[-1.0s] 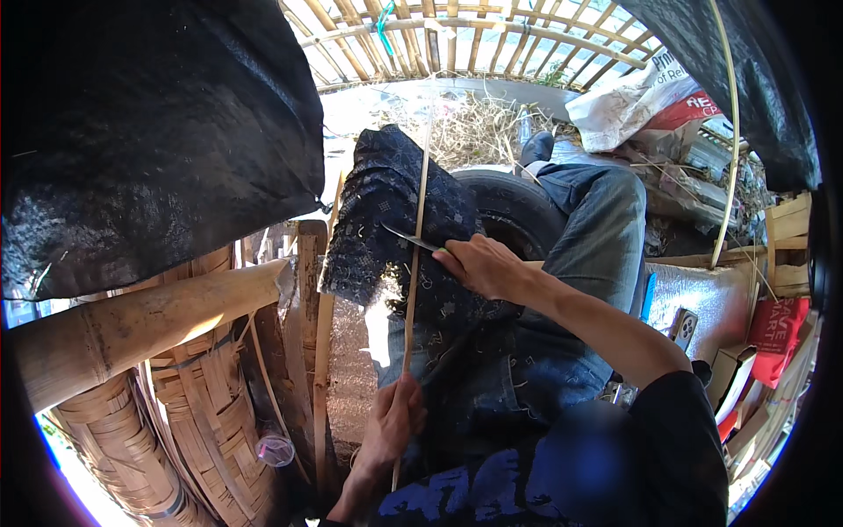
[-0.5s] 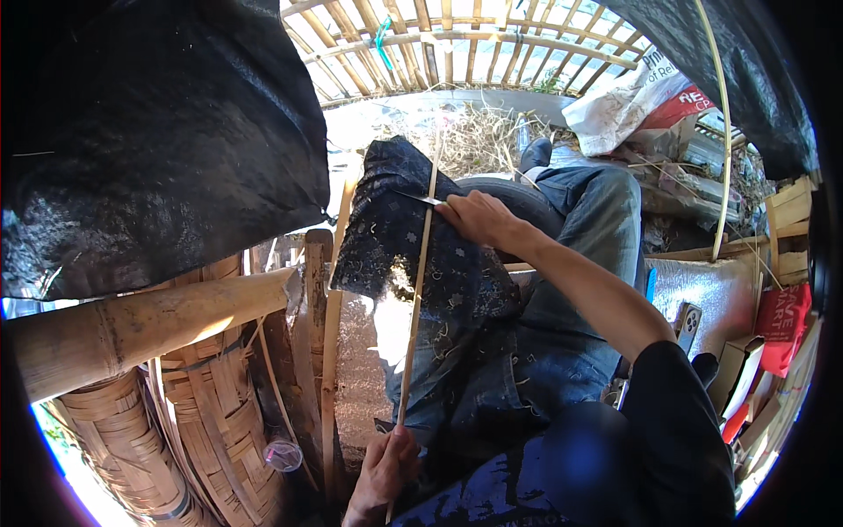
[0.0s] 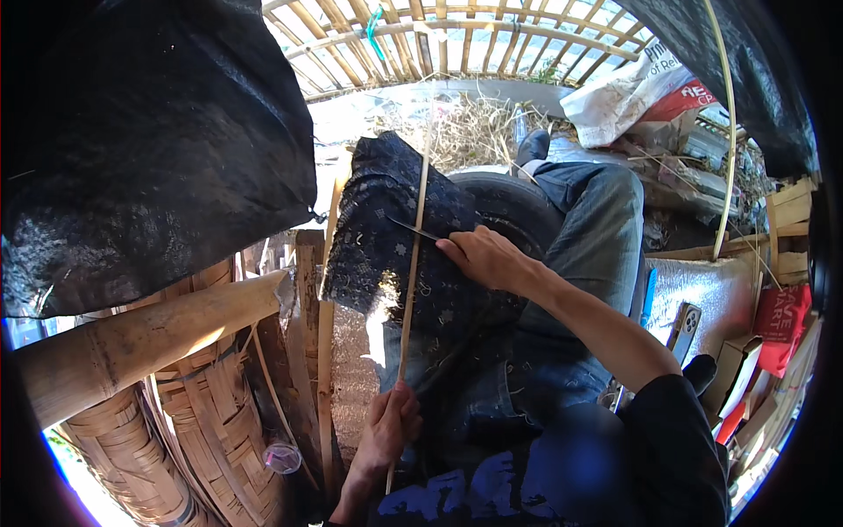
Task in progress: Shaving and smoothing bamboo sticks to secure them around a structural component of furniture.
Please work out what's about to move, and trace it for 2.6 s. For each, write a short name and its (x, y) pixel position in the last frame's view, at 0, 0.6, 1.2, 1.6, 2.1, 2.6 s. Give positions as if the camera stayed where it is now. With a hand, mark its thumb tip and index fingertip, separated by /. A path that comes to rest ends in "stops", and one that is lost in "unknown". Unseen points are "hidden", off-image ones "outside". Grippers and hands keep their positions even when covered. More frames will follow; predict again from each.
long thin bamboo stick: (412, 270) (412, 262) (433, 237) (432, 234) (422, 252) (421, 271)
small knife with green handle: (435, 238) (467, 177) (470, 154) (449, 244) (440, 254) (438, 238)
left hand: (400, 381)/(402, 413) (392, 398)/(396, 427) (411, 346)/(418, 381) (411, 329)/(419, 364) (409, 359)/(418, 392) (407, 394)/(413, 426)
right hand: (442, 244)/(463, 254) (450, 182)/(462, 202) (458, 148)/(471, 184) (464, 249)/(483, 258) (451, 261)/(468, 272) (445, 243)/(460, 253)

